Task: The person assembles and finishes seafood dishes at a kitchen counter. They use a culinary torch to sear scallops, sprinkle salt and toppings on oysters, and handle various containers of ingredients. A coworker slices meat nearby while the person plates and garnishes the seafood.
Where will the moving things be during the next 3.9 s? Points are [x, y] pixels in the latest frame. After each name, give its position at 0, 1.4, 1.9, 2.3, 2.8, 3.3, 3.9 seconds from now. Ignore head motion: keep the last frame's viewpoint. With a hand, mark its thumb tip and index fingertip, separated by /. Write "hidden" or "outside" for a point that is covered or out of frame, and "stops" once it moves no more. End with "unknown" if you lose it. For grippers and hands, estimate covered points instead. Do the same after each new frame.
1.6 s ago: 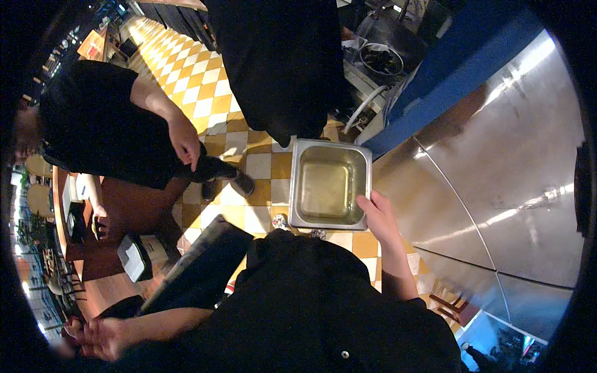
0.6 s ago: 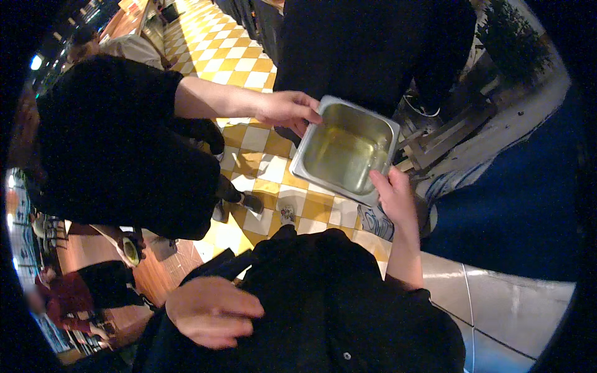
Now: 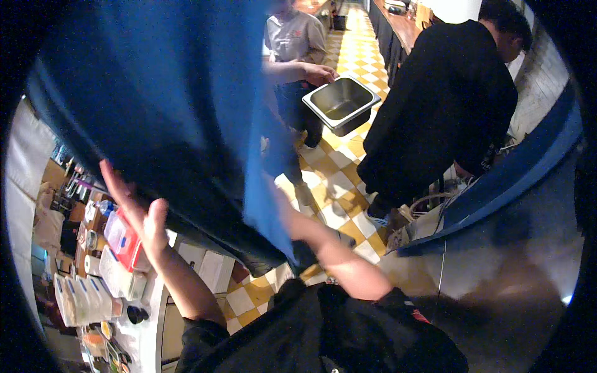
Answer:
blue curtain panel: [173, 121] [54, 325] stops
clear blue-clip container of tan food: [65, 300] [65, 300] [67, 287] [69, 278] [68, 288] [55, 312] outside
small brown sauce bottle with red neck: hidden outside outside outside outside [101, 351] [100, 358]
left hand: [164, 198]/[114, 159] outside outside outside outside [104, 351]/[98, 350] unknown
right hand: [249, 212]/[253, 173] [63, 285]/[72, 282] [63, 266]/[73, 267] [64, 255]/[71, 254] [66, 270]/[72, 267] [53, 303]/[55, 298] [97, 369]/[101, 369]

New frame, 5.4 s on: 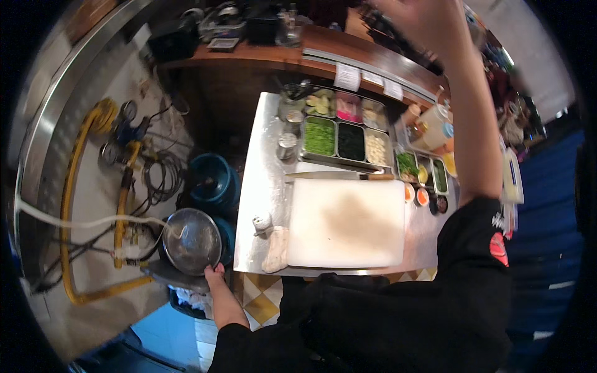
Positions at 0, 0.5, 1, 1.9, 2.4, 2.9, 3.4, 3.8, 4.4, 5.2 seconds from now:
steel mixing bowl: [192, 242] [179, 251] [213, 334] [420, 292] [446, 270] [475, 238] stops
small black bowl of chopped garnish: [488, 243] [488, 243] [488, 243] [472, 235] [445, 236] stops
clear lettuce bin with white handles: hidden hidden hidden [511, 240] [511, 240] [511, 240] [511, 240] [511, 240] [502, 232] [503, 272]
left hand: [204, 260]/[211, 259] [181, 280]/[183, 274] [214, 363]/[208, 353] [402, 330]/[400, 319] [438, 296]/[434, 286] [471, 258]/[468, 256] [510, 238]/[514, 229] [512, 238]/[518, 228] [503, 251]/[505, 247] [515, 204]/[513, 202]
right hand: [400, 26]/outside [420, 231]/[424, 218] [431, 236]/[427, 227] [467, 235]/[467, 227] [479, 229]/[480, 221] [509, 239]/[509, 238] [512, 230]/[510, 230] [519, 232]/[517, 228] [499, 249]/[499, 245] [503, 293]/[503, 295]

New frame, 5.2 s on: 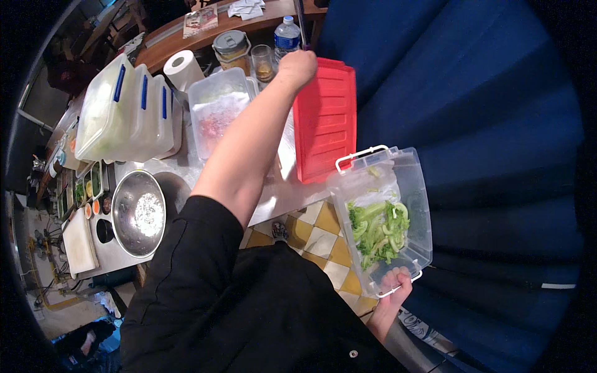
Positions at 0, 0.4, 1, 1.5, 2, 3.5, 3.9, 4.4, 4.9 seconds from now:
red plastic lid: [325, 119] [297, 104] stops
clear lettuce bin with white handles: [381, 222] [347, 158] [316, 145] stops
green lettuce leaf: hidden hidden hidden [292, 136] [106, 188] [97, 224] [111, 219] [128, 207] [128, 207]
green lettuce leaf: hidden hidden hidden hidden hidden hidden hidden [329, 148] [311, 129]
left hand: [306, 63]/[305, 65] [306, 57]/[304, 54] [239, 234]/[242, 214] [202, 233]/[203, 218] [180, 193]/[163, 166] [131, 205]/[133, 200] [147, 216]/[139, 205] [145, 238]/[132, 227] [138, 224]/[123, 208]
right hand: [398, 272]/[401, 277] [373, 205]/[375, 208] [325, 144]/[319, 133] [324, 136]/[321, 134] [211, 158]/[205, 144] [132, 204]/[132, 196] [151, 207]/[144, 191] [334, 137]/[339, 130] [330, 108]/[330, 103]

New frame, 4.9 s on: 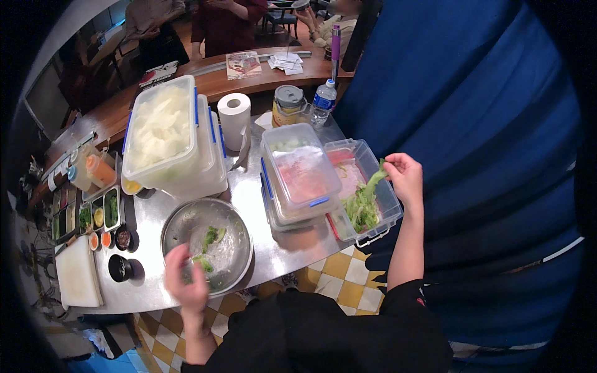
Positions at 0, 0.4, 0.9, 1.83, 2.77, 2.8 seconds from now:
green lettuce leaf: [374, 182] [225, 226] [198, 236] [197, 238] [228, 250] [228, 250]
left hand: [197, 265]/[183, 246] [221, 232]/[220, 225] [193, 227]/[195, 222] [191, 232]/[186, 230] [207, 260]/[202, 246] [207, 261]/[202, 247]
right hand: [382, 166]/[381, 162] [220, 226]/[216, 216] [203, 239]/[202, 232] [210, 242]/[207, 220] [367, 187]/[367, 179] [371, 184]/[371, 176]

